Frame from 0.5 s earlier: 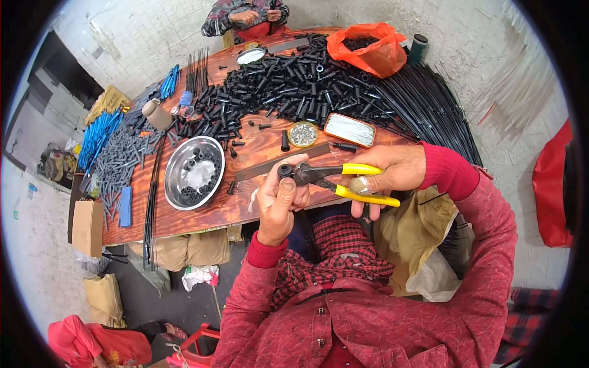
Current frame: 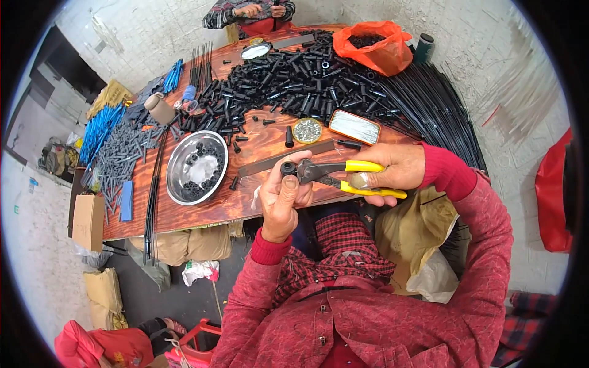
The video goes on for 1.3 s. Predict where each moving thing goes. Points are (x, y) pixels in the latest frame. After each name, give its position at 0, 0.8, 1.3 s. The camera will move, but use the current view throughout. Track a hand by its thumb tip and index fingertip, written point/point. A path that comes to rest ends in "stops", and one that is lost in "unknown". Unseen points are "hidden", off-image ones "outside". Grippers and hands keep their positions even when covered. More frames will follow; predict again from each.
yellow-handled cutting pliers: (342, 176) (328, 182) (330, 187)
left hand: (290, 177)/(305, 153) (275, 182)/(297, 156) (276, 183)/(298, 158)
right hand: (354, 182)/(343, 185) (340, 190)/(337, 199) (339, 196)/(339, 206)

